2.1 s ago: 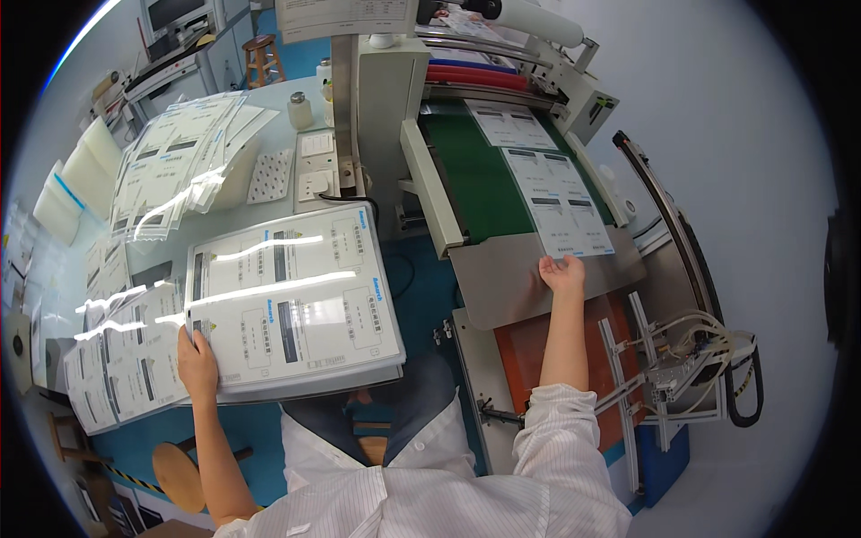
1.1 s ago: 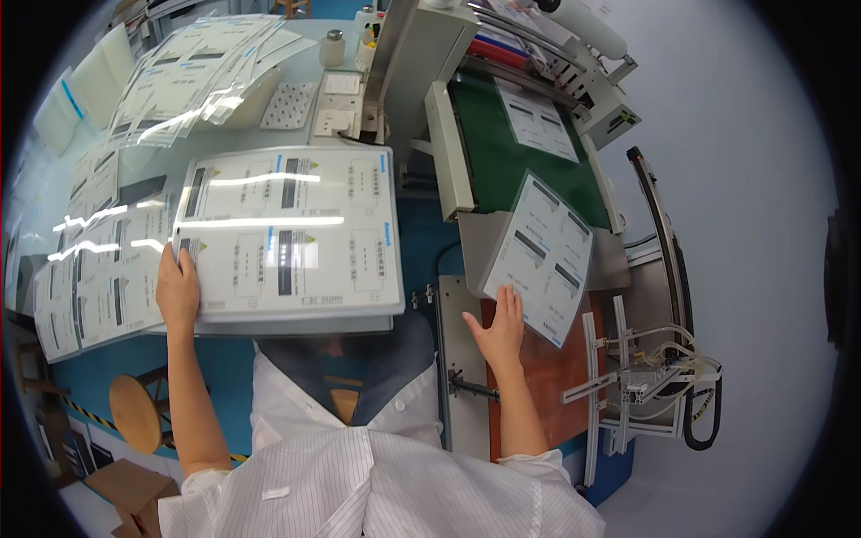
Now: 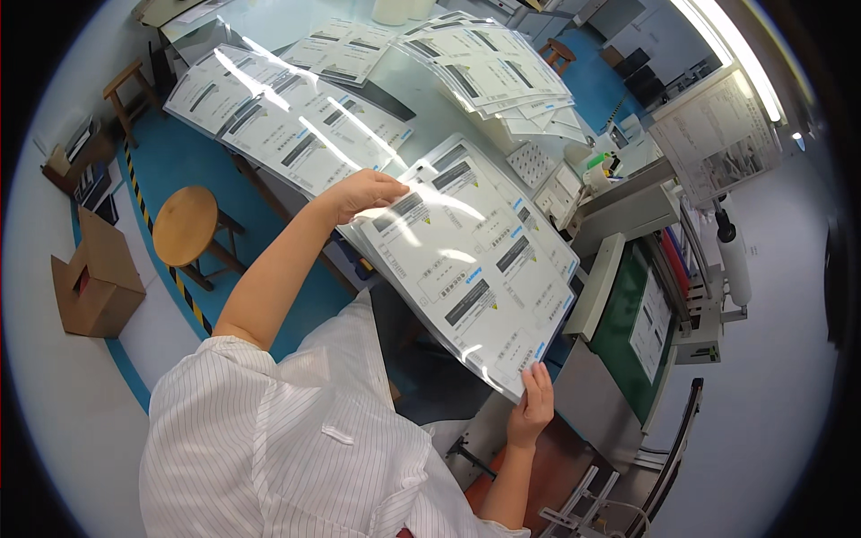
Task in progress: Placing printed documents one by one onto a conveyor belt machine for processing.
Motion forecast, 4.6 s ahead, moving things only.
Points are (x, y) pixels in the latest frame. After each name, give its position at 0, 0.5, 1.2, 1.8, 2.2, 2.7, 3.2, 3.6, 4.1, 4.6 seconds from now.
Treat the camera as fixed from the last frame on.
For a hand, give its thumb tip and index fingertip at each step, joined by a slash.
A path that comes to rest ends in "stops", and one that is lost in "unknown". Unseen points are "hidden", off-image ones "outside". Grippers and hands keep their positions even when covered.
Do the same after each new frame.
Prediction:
laminated printed label sheet: (471, 262) (469, 242) (475, 243) (464, 241) (455, 237) (455, 237) (455, 237) (455, 237) hidden hidden
laminated printed label sheet: (651, 323) (651, 323) (651, 323) (651, 323) (651, 323) (622, 400) (625, 380) (514, 253) (470, 246) (468, 238)
left hand: (404, 172)/(410, 188) (406, 186)/(401, 172) (404, 185)/(403, 168) (394, 176)/(391, 180) (389, 173)/(379, 175) (389, 176)/(378, 173) (401, 185)/(388, 184) (406, 169)/(406, 162) (390, 184)/(386, 179) (387, 184)/(387, 176)
right hand: (530, 385)/(527, 372) (534, 364)/(539, 338) (531, 370)/(536, 342) (511, 339)/(544, 332) (563, 388)/(588, 377) (574, 429)/(585, 425) (601, 413)/(606, 402) (520, 390)/(520, 366) (509, 368)/(509, 339) (515, 359)/(519, 332)

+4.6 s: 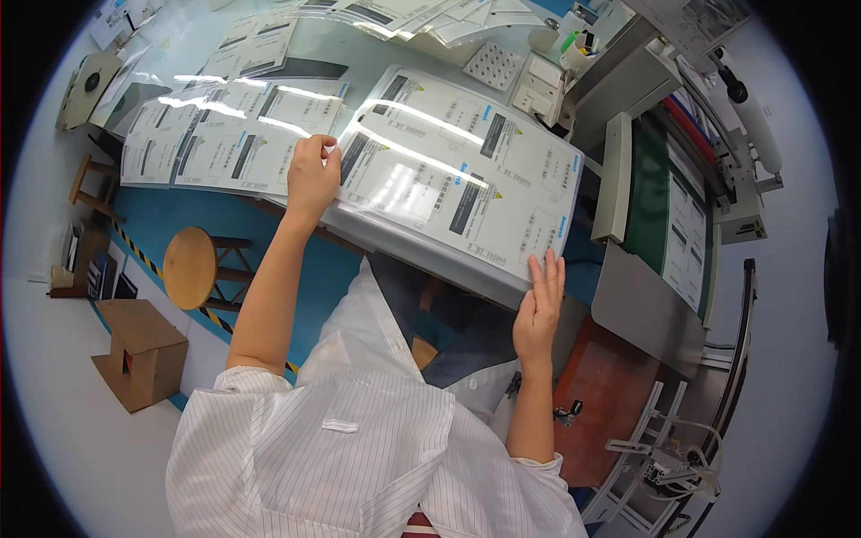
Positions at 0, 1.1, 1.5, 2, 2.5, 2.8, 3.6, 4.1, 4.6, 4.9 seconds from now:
laminated printed label sheet: (455, 168) (435, 168) (435, 168) (435, 168) (435, 168) hidden hidden hidden hidden hidden
laminated printed label sheet: (685, 239) (685, 239) (695, 308) (679, 321) (512, 189) (418, 192) (451, 171) (466, 169) stops
left hand: (335, 151)/(332, 142) (329, 142)/(327, 145) (331, 142)/(330, 141) (332, 143)/(329, 143) (347, 140)/(339, 125) (316, 127)/(345, 138) (361, 127)/(354, 113) (358, 135)/(353, 128) (353, 136)/(350, 128) (343, 133)/(333, 124)
right hand: (537, 290)/(534, 258) (635, 303)/(650, 297) (639, 323)/(653, 325) (609, 342)/(624, 325) (552, 336)/(541, 322) (537, 313)/(525, 298) (532, 294)/(538, 265) (551, 288)/(549, 270) (625, 305)/(646, 306) (642, 296)/(659, 299)

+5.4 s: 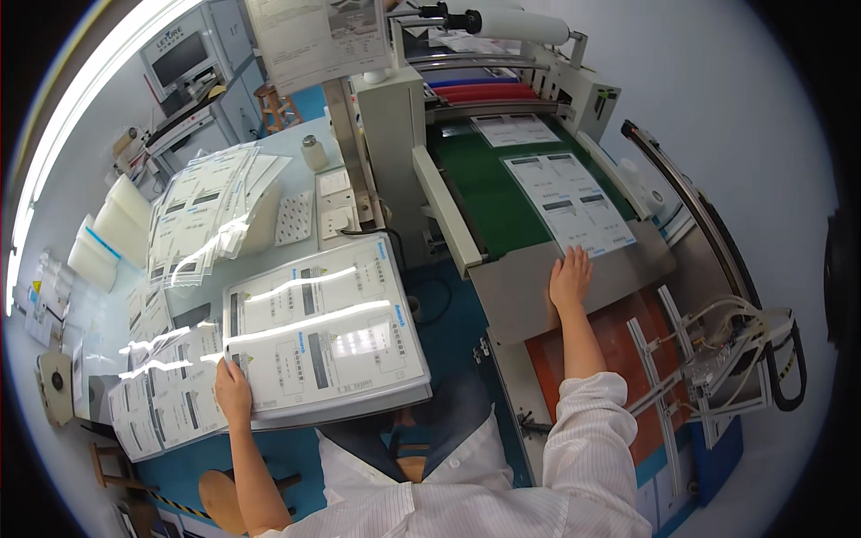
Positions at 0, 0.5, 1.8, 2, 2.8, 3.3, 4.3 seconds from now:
laminated printed label sheet: (569, 200) (568, 199) (567, 195) (570, 193) (566, 201) (566, 195) (556, 182)
right hand: (558, 261)/(572, 246) (554, 249)/(568, 251) (571, 238)/(572, 233) (566, 237)/(573, 224) (547, 239)/(559, 227) (561, 236)/(570, 232) (575, 192)/(579, 185)

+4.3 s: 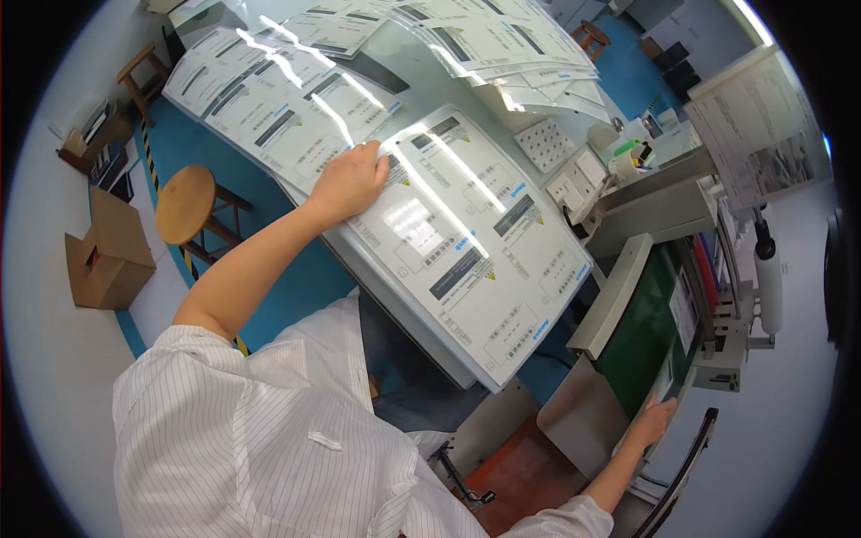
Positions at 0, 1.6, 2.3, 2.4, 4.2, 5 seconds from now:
laminated printed label sheet: (665, 381) (471, 234) stops
laminated printed label sheet: (299, 118) (299, 118) (299, 118) (299, 118) (319, 124) (255, 77)
laminated printed label sheet: (209, 74) (209, 74) (209, 74) (209, 74) (197, 66) outside
left hand: (382, 158)/(375, 150) (348, 164)/(359, 152) (316, 183)/(321, 163) (302, 195)/(308, 177) (227, 103)/(221, 105) (172, 13)/(183, 8)
right hand: (663, 401)/(670, 403) (478, 363)/(490, 335) (407, 374)/(414, 366) (405, 372)/(412, 364) (443, 300)/(463, 293) (404, 381)/(412, 366)

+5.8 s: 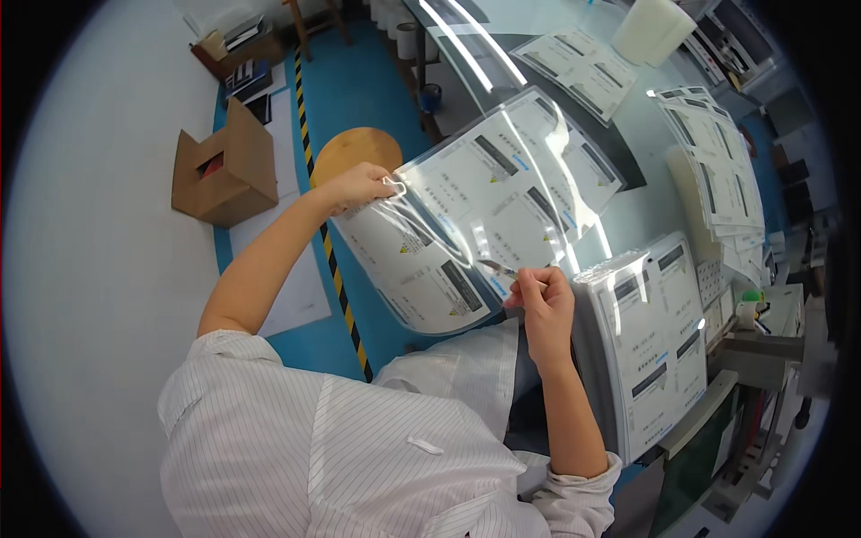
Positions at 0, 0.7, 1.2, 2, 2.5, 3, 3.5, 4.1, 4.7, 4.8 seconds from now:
laminated printed label sheet: (410, 262) (404, 274) (403, 277) (415, 267) (500, 213) (599, 310) (703, 355) (639, 301) (667, 360) (663, 358)
laminated printed label sheet: (514, 182) (498, 183) (500, 184) (564, 201) stops
small knife: (506, 272) (407, 209) (409, 211) (558, 380) (560, 399) hidden hidden hidden hidden hidden
left hand: (396, 192)/(397, 196) (392, 209)/(396, 219) (395, 213)/(400, 220) (363, 175)/(371, 182) (446, 57)/(469, 67) (577, 161)/(593, 173) (685, 191)/(697, 205) (578, 215)/(580, 204) (593, 282)/(595, 270) (596, 284)/(595, 268)
right hand: (526, 271)/(524, 277) (416, 208)/(419, 209) (427, 227)/(426, 222) (558, 392)/(557, 390) (564, 399)/(558, 395) (574, 381)/(569, 379) (575, 470)/(596, 418) (605, 448)/(602, 440) (620, 465)/(609, 463) (620, 464)/(609, 466)

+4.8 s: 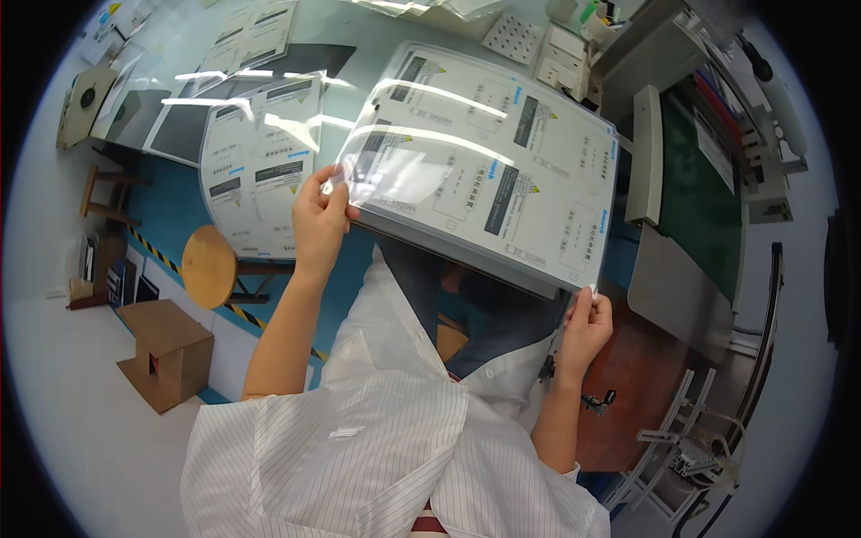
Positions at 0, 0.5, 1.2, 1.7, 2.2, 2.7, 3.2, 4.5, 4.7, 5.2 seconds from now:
laminated printed label sheet: (261, 161) (261, 161) (261, 161) (262, 190) (185, 242) (166, 273) (166, 283) (131, 365) (139, 377) hidden
left hand: (344, 184)/(342, 170) (347, 184)/(337, 165) (253, 208)/(251, 204) (228, 229)/(230, 236) (188, 260)/(197, 261) (176, 283)/(185, 286) (178, 290)/(186, 300) (137, 347)/(147, 350) (127, 344)/(141, 352) unknown
right hand: (586, 288)/(577, 299) (590, 282)/(585, 298) (593, 278)/(594, 299) (565, 280)/(564, 299) (317, 303)/(318, 292) (221, 284)/(230, 301) (225, 326)/(228, 325) (195, 352)/(207, 364) (233, 373)/(231, 359) (580, 327)/(576, 315)

